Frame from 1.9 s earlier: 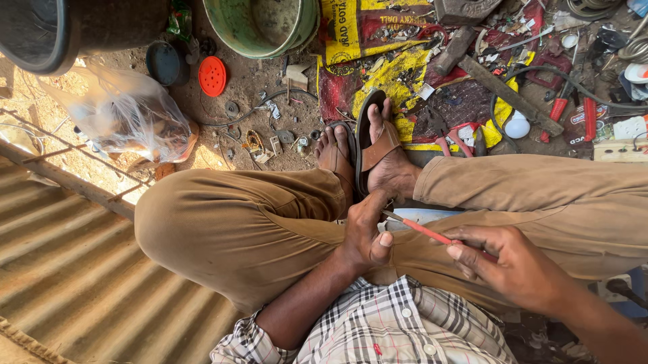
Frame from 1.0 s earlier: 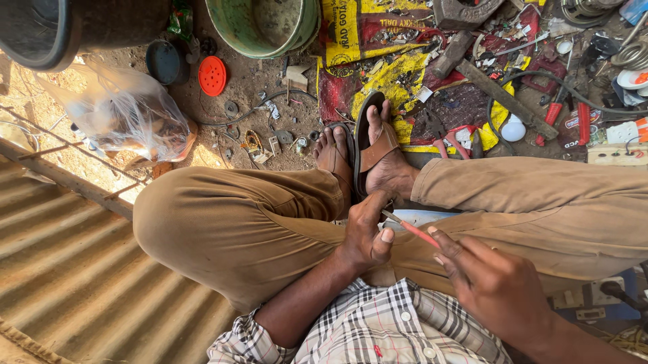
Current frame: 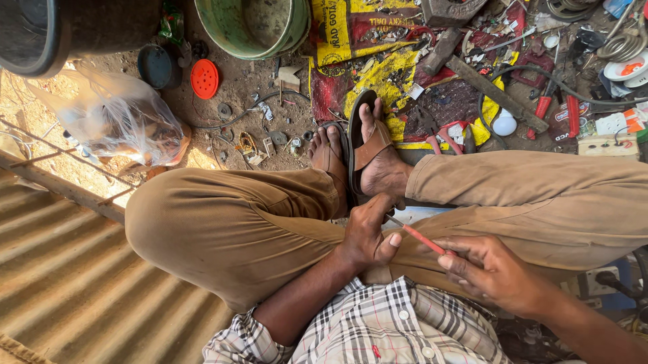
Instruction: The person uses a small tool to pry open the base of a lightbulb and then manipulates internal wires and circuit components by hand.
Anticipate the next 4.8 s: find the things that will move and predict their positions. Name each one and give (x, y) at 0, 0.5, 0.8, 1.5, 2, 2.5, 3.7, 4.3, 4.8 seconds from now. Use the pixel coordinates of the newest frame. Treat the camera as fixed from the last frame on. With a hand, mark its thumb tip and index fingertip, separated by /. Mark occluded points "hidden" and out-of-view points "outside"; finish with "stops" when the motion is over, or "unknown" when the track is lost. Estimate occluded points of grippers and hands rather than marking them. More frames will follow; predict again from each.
red-handled screwdriver: (425, 241) (428, 236) (424, 230) (428, 229) (432, 238) (458, 216) (439, 257) (442, 262) (448, 258)
small dark electrical switch part: (389, 219) (388, 216) (391, 213) (394, 213) (388, 213) (412, 220) (394, 235) stops
left hand: (403, 235)/(398, 206) (398, 231)/(399, 200) (401, 229)/(399, 203) (408, 229)/(400, 205) (387, 226)/(401, 199) (417, 236)/(422, 189) (397, 207)/(405, 229) (423, 268)/(412, 233) (427, 259)/(411, 235)
right hand: (439, 261)/(426, 258) (450, 261)/(430, 243) (452, 263)/(434, 227) (468, 261)/(446, 226) (450, 261)/(441, 246) (444, 233)/(444, 200) (466, 284)/(460, 263) (469, 287)/(457, 271) (470, 283)/(461, 261)

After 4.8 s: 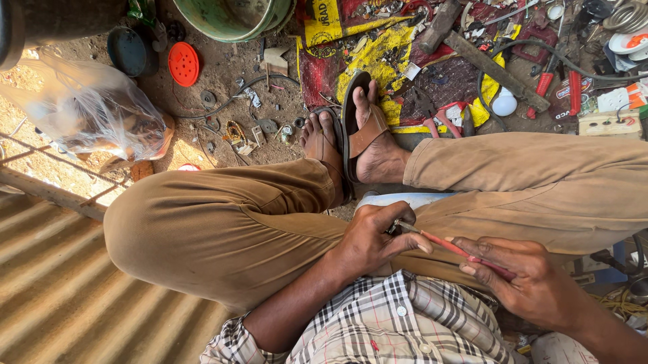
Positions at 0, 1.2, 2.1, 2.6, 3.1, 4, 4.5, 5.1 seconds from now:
red-handled screwdriver: (449, 246) (437, 244) (434, 252) (437, 254) (444, 249) (435, 237) (436, 226) (430, 211)
small dark electrical switch part: (395, 226) (393, 227) (395, 232) (397, 232) (392, 227) (393, 225) (394, 211) (393, 211)
left hand: (428, 250)/(411, 225) (423, 246)/(401, 225) (422, 247)/(401, 233) (424, 256)/(403, 232) (420, 242)/(399, 227) (422, 236)/(402, 224) (393, 213)/(400, 214) (373, 191)/(407, 216)
right hand: (471, 270)/(462, 249) (464, 277)/(443, 237) (462, 288)/(443, 251) (457, 273)/(440, 266) (464, 275)/(463, 257) (475, 270)/(454, 238) (466, 251)/(458, 229) (417, 221)/(416, 202)

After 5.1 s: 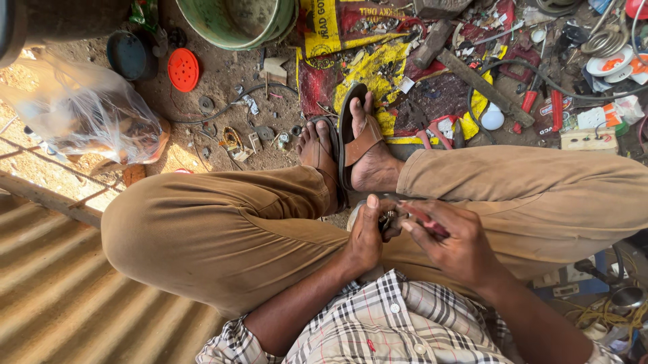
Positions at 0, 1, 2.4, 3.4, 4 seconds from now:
red-handled screwdriver: (423, 218) (496, 89) (388, 173) (425, 172) (459, 159)
small dark electrical switch part: (388, 218) (379, 200) (368, 175) (410, 180) (408, 200)
left hand: (369, 197)/(401, 224) (373, 178)/(391, 176) (371, 164)/(379, 162) (412, 183)/(404, 164) (424, 211)/(415, 176)
right hand: (410, 228)/(410, 210) (469, 102)/(472, 96) (381, 183)/(379, 162) (420, 188)/(421, 169) (442, 191)/(445, 160)

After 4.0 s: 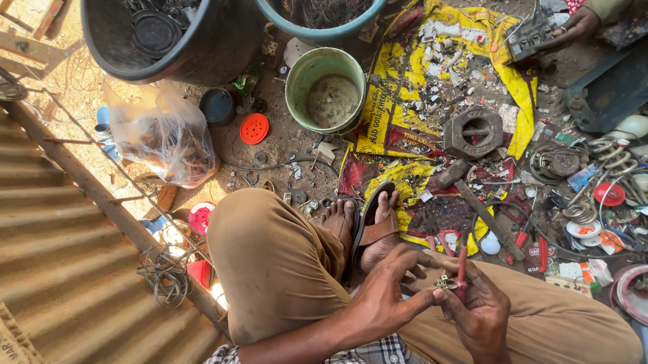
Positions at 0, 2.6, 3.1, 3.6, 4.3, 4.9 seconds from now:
red-handled screwdriver: (462, 268) outside hidden hidden hidden hidden
small dark electrical switch part: (423, 283) hidden hidden hidden (291, 233) (291, 233)
green plastic bucket: (326, 91) (326, 91) (326, 91) (326, 91) (360, 112) (374, 145)
small brass contact piece: (446, 283) outside hidden hidden hidden hidden
right hand: (443, 292)/(449, 265) outside unknown

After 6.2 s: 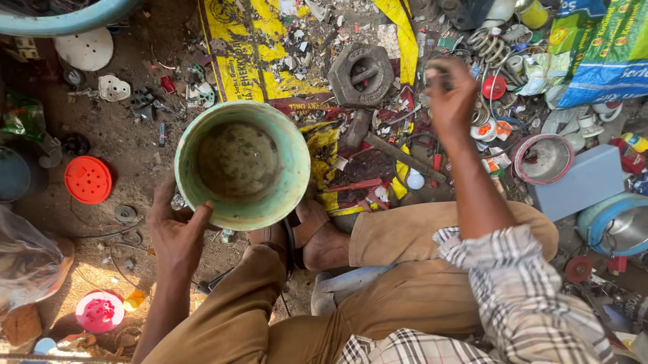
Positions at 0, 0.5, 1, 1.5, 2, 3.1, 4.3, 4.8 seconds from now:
green plastic bucket: (243, 166) (263, 171) (262, 171) (268, 168) (271, 168) (271, 166) (275, 164) (265, 162)
left hand: (207, 206)/(183, 171) (227, 205)/(202, 161) (227, 208)/(202, 164) (236, 202)/(213, 162) (243, 199)/(218, 154) (248, 200)/(224, 151) (247, 197)/(225, 151) (237, 196)/(214, 152)
right hand: (429, 69)/(427, 66) (455, 78)/(458, 72) (459, 81)/(456, 78) (457, 76)/(453, 62) (303, 172)/(293, 161) (288, 142)/(273, 143) (259, 154)/(251, 147) (286, 156)/(283, 152)

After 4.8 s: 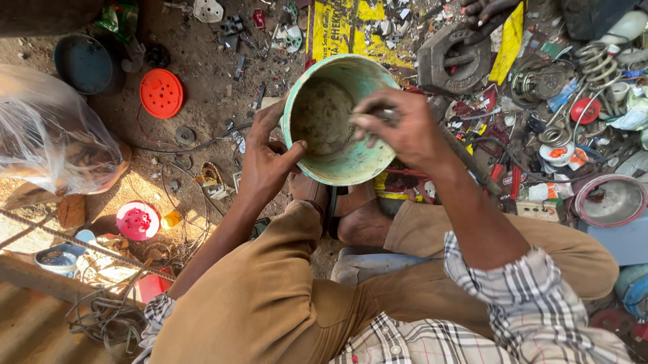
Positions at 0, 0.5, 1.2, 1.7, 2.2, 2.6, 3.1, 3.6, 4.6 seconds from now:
green plastic bucket: (342, 119) (364, 92) (376, 64) (370, 34) (370, 26) (374, 40) (344, 21) (327, 14) (353, 30)
tiny silver metal piece: (356, 123) (493, 81) (513, 173) (489, 210) (480, 222) (472, 234) (495, 261) (578, 309) hidden
left hand: (302, 146)/(290, 97) (321, 117)/(306, 72) (338, 91)/(319, 52) (334, 62)/(313, 20) (337, 54)/(317, 14) (338, 71)/(314, 23) (311, 50)/(293, 24) (331, 40)/(317, 18) (322, 56)/(297, 19)
right hand: (360, 120)/(358, 115) (509, 59)/(517, 53) (532, 161)/(537, 155) (497, 215)/(503, 192) (490, 220)/(492, 208) (474, 240)/(509, 211) (487, 259)/(541, 267) (591, 302)/(590, 299) (558, 262)/(553, 256)

